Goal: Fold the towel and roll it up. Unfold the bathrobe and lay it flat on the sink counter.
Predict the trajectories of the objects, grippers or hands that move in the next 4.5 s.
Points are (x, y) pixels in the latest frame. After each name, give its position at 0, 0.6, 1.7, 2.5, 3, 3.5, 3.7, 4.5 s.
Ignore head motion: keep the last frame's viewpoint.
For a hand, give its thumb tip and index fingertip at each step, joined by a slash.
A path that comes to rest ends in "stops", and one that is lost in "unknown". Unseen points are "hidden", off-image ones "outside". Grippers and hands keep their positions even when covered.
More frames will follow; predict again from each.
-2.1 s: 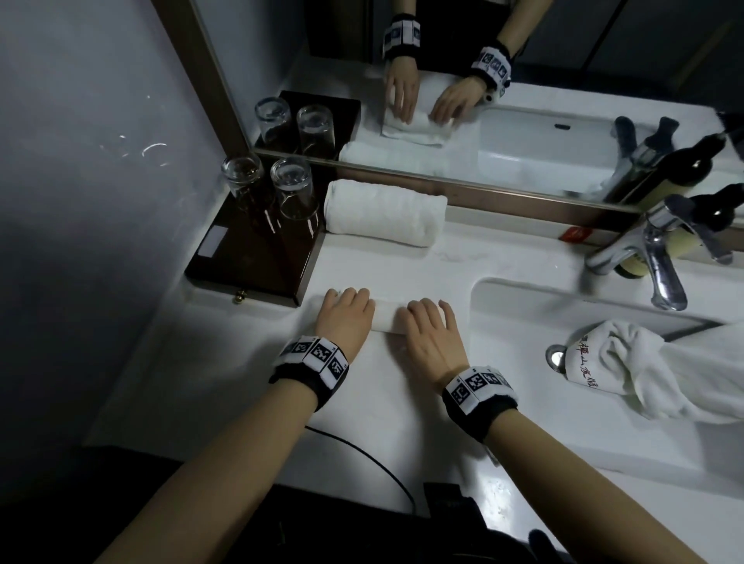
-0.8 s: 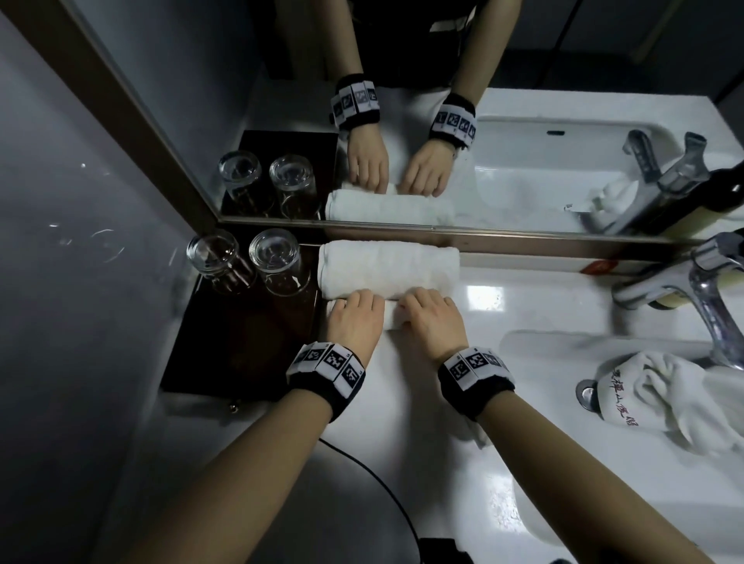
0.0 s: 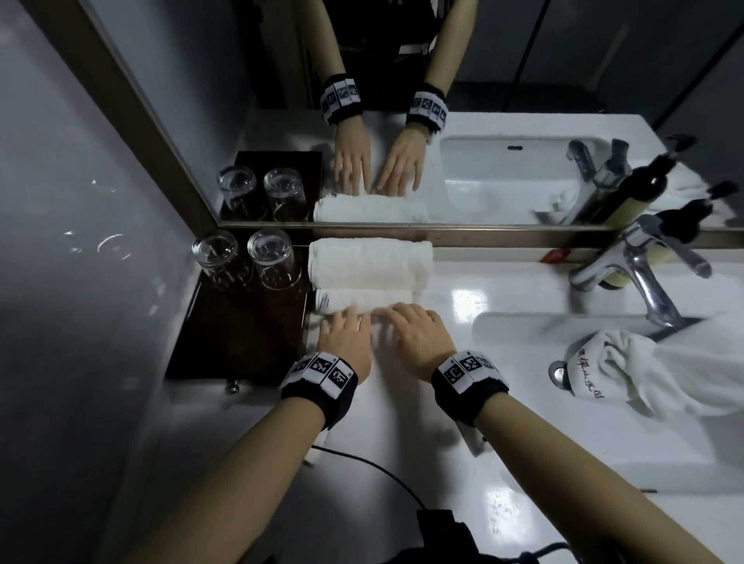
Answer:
white towel with red lettering: (668, 372) (668, 372) (698, 368) (611, 365) (472, 375) (399, 397) (404, 399) (383, 425)
left hand: (358, 345)/(365, 312) (449, 388)/(464, 374) (644, 425)/(643, 414) (639, 374)/(624, 345) (469, 373)/(444, 341) (393, 422)/(367, 374) (382, 431)/(375, 386) (340, 442)/(331, 428)
right hand: (399, 329)/(379, 310) (533, 416)/(519, 390) outside (721, 374)/(714, 335) (554, 349)/(549, 344) (462, 419)/(465, 370) (477, 427)/(470, 394) (443, 451)/(433, 415)

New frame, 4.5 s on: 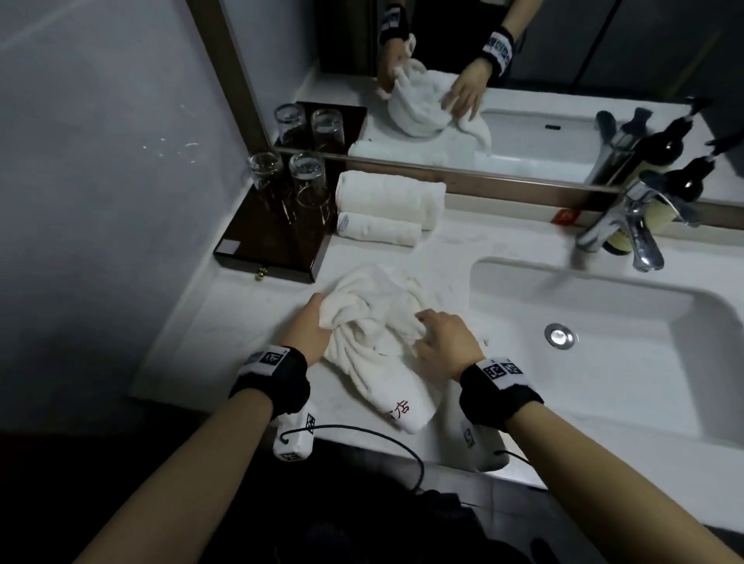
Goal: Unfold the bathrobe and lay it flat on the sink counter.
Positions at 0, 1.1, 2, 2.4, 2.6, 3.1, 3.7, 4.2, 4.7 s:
white towel with red lettering: (378, 335) (354, 328) (360, 323) (373, 326) (371, 320) (366, 317) (371, 309) (375, 304) (364, 301)
left hand: (336, 315)/(331, 308) (279, 355)/(302, 309) (304, 312)/(314, 301) (289, 279)/(288, 275) (295, 251)/(292, 248) (366, 305)/(366, 271) (381, 320)/(381, 285) (386, 309)/(381, 291) (356, 335)/(366, 308)
right hand: (420, 342)/(417, 317) (434, 336)/(430, 330) (440, 335)/(442, 327) (476, 321)/(470, 314) (492, 294)/(487, 279) (410, 349)/(421, 300) (438, 331)/(436, 298) (413, 369)/(406, 324) (436, 334)/(427, 314)

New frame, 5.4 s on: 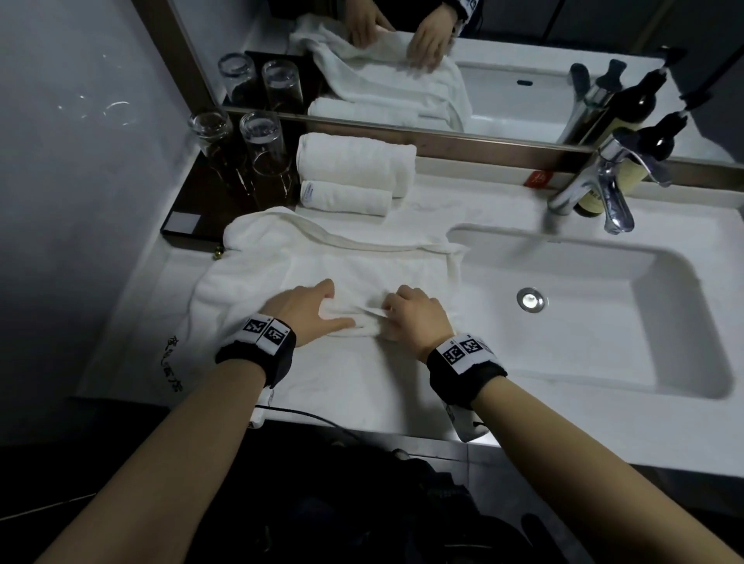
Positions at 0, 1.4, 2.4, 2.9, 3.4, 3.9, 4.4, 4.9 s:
white towel with red lettering: (325, 281) (344, 317) (333, 350) (358, 339) (356, 324) (340, 311) (322, 309) (320, 315)
left hand: (349, 318)/(324, 305) (303, 383)/(311, 376) (302, 320)/(308, 314) (278, 272)/(288, 270) (281, 209)/(285, 204) (264, 209)/(277, 209) (262, 247)/(268, 238) (275, 261)/(268, 250)
right hand: (379, 324)/(387, 306) (521, 418)/(514, 389) (463, 349)/(451, 334) (453, 293)/(445, 284) (461, 261)/(459, 258) (410, 234)/(404, 230) (303, 246)/(293, 202) (307, 240)/(302, 233)

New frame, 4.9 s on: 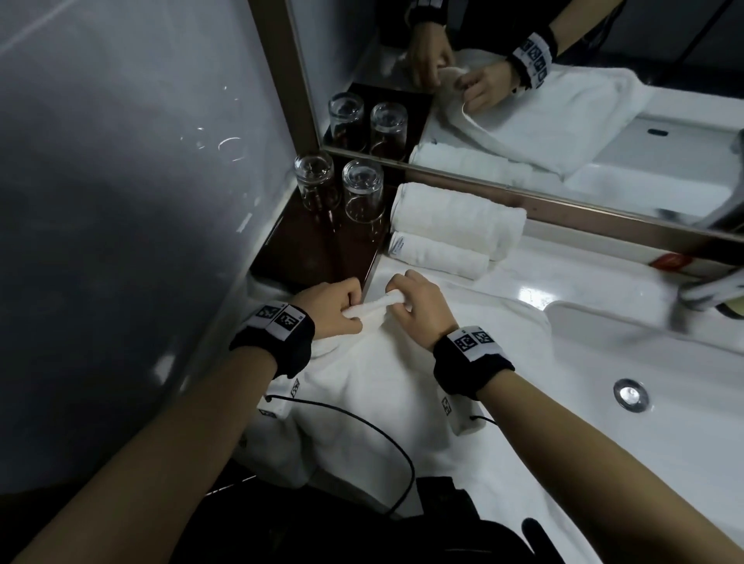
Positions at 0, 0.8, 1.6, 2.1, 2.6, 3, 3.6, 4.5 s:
white towel with red lettering: (395, 390) (388, 371) (386, 360) (388, 371) (421, 371) (430, 388) (399, 390) (405, 397)
left hand: (358, 324)/(353, 313) (306, 267)/(321, 233) (322, 258)/(320, 232) (335, 277)/(328, 240) (312, 362)/(302, 318) (310, 447)/(304, 409) (318, 452)/(314, 407) (418, 462)/(445, 421)
right hand: (393, 305)/(389, 297) (400, 298)/(394, 270) (394, 276)/(389, 263) (364, 356)/(374, 297) (369, 402)/(372, 366) (382, 492)/(380, 429) (383, 481)/(377, 425) (603, 530)/outside

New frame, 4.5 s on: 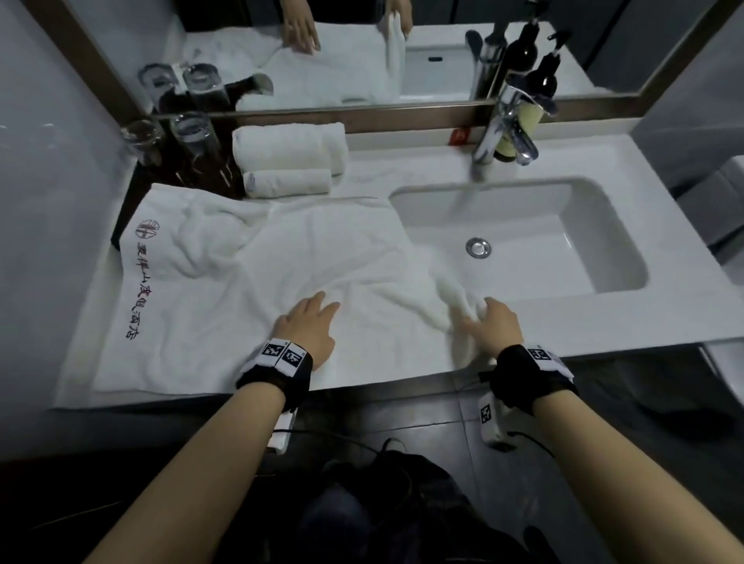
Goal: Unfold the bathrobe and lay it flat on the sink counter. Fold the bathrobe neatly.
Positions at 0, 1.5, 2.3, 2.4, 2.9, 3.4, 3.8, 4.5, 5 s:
white towel with red lettering: (291, 285) (231, 279) (226, 275) (226, 276) (224, 274) (251, 273) (301, 252) (322, 167) (327, 166)
left hand: (322, 333)/(335, 297) (146, 374)/(126, 357) (143, 332)/(136, 314) (137, 329)/(135, 314) (126, 329)/(146, 317) (180, 282)/(191, 271) (213, 227)/(225, 218) (187, 80)/(209, 79) (199, 147)/(211, 142)
right hand: (461, 316)/(480, 322) (171, 338)/(161, 337) (153, 329)/(133, 323) (149, 330)/(130, 326) (220, 339)/(220, 312) (309, 308)/(304, 295) (419, 255)/(407, 258) (468, 110)/(456, 88) (447, 149)/(439, 165)

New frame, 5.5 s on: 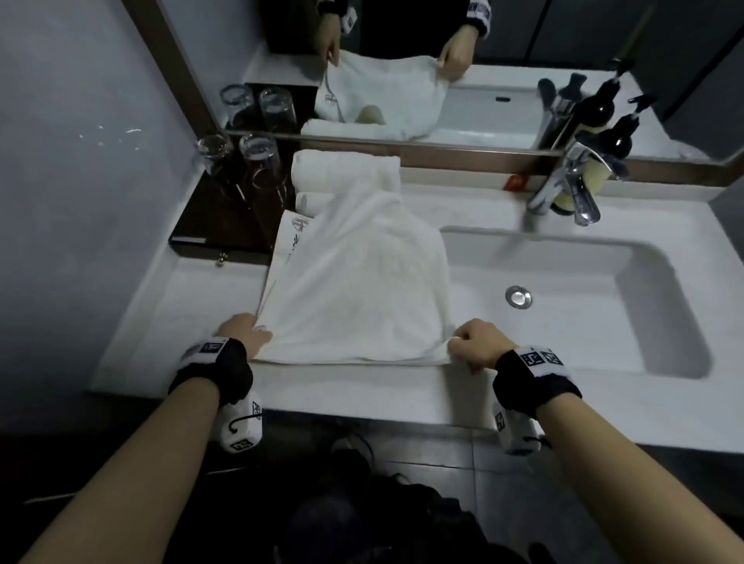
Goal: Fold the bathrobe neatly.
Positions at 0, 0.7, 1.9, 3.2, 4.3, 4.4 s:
white towel with red lettering: (360, 285) (346, 311) (343, 311) (338, 296) (351, 295) (351, 296)
left hand: (269, 332)/(252, 329) (292, 259)/(292, 246) (316, 223)/(312, 229) (273, 196)/(277, 198) (268, 197)/(266, 198) (267, 197)/(264, 197)
right hand: (457, 347)/(461, 359) (383, 264)/(379, 267) (344, 243)/(341, 223) (362, 225)/(374, 227) (422, 223)/(416, 218) (411, 234)/(414, 228)

